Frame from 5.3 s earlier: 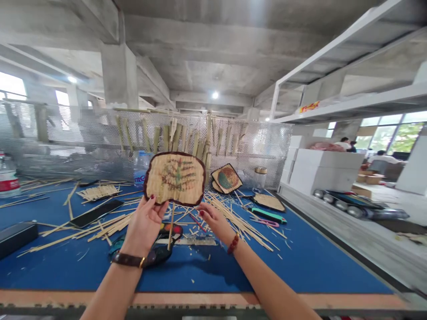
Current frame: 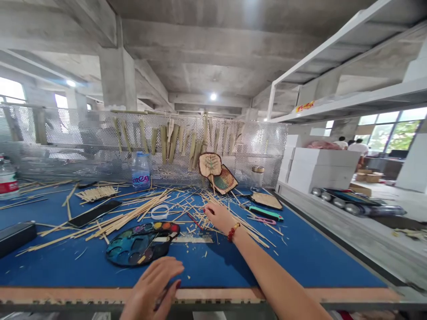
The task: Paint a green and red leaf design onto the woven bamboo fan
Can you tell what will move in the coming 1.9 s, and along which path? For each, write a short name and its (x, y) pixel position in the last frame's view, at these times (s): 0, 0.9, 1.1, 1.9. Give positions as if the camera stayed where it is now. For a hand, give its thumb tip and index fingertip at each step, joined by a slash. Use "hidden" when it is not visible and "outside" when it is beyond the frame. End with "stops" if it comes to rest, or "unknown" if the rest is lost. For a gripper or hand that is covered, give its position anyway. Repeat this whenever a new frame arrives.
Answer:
woven bamboo fan with leaf design: (210, 164) (211, 165) (210, 164) (202, 154)
right hand: (204, 213)/(206, 218) (213, 191)/(213, 195) (212, 185)/(215, 184) (207, 185)/(206, 188)

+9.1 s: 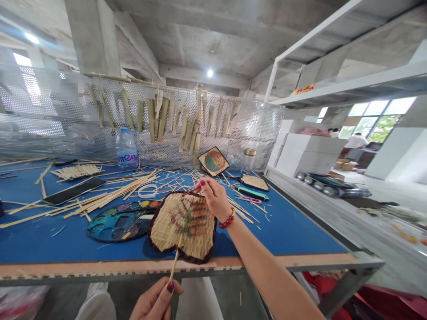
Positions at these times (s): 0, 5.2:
thin red paintbrush: (194, 190) (182, 202)
right hand: (201, 181)/(195, 188) (191, 195)/(184, 199)

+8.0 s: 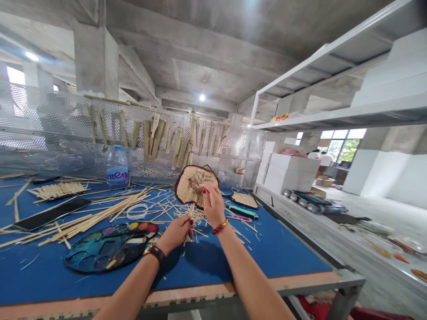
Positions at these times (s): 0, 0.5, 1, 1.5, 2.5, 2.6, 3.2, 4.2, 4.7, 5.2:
woven bamboo fan with leaf design: (196, 186) (196, 187) (193, 184) (189, 185) (195, 182) (196, 182) (190, 185) (189, 185) (188, 185) (185, 185)
thin red paintbrush: (202, 188) (205, 187) (215, 181) (209, 188) (215, 188) (215, 189) (215, 187) (213, 189) (214, 188) (208, 190)
left hand: (194, 220)/(193, 228) (194, 220)/(193, 228) (192, 218)/(192, 221) (188, 217)/(190, 219) (184, 217)/(188, 219) (184, 218)/(188, 219) (185, 214)/(186, 221) unknown
right hand: (207, 191)/(200, 187) (210, 191)/(203, 186) (222, 186)/(216, 183) (216, 188)/(210, 188) (227, 185)/(220, 187) (226, 185)/(220, 188) (223, 186)/(218, 187) (221, 186)/(216, 188) (222, 187)/(217, 187) (214, 190)/(208, 191)

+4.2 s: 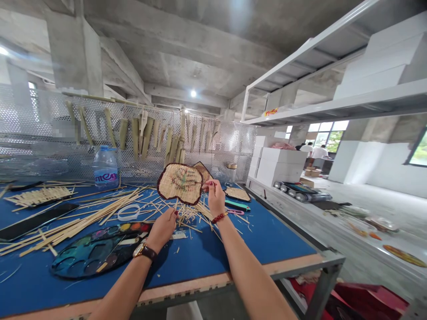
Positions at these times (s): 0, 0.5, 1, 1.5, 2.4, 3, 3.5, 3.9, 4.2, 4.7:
woven bamboo fan with leaf design: (180, 183) (180, 183) (177, 183) (176, 183) (183, 181) (183, 181) (177, 170) (171, 176) stops
thin red paintbrush: (205, 185) (206, 185) (199, 187) (202, 186) (208, 179) (210, 181) (211, 177) hidden hidden hidden
right hand: (212, 182)/(207, 184) (213, 183)/(208, 183) (205, 186)/(200, 187) (207, 185)/(202, 186) (211, 182)/(209, 180) (208, 182)/(203, 182) (218, 180)/(215, 178) (192, 195)/(185, 185) (182, 203)/(175, 188) (184, 200)/(176, 187)

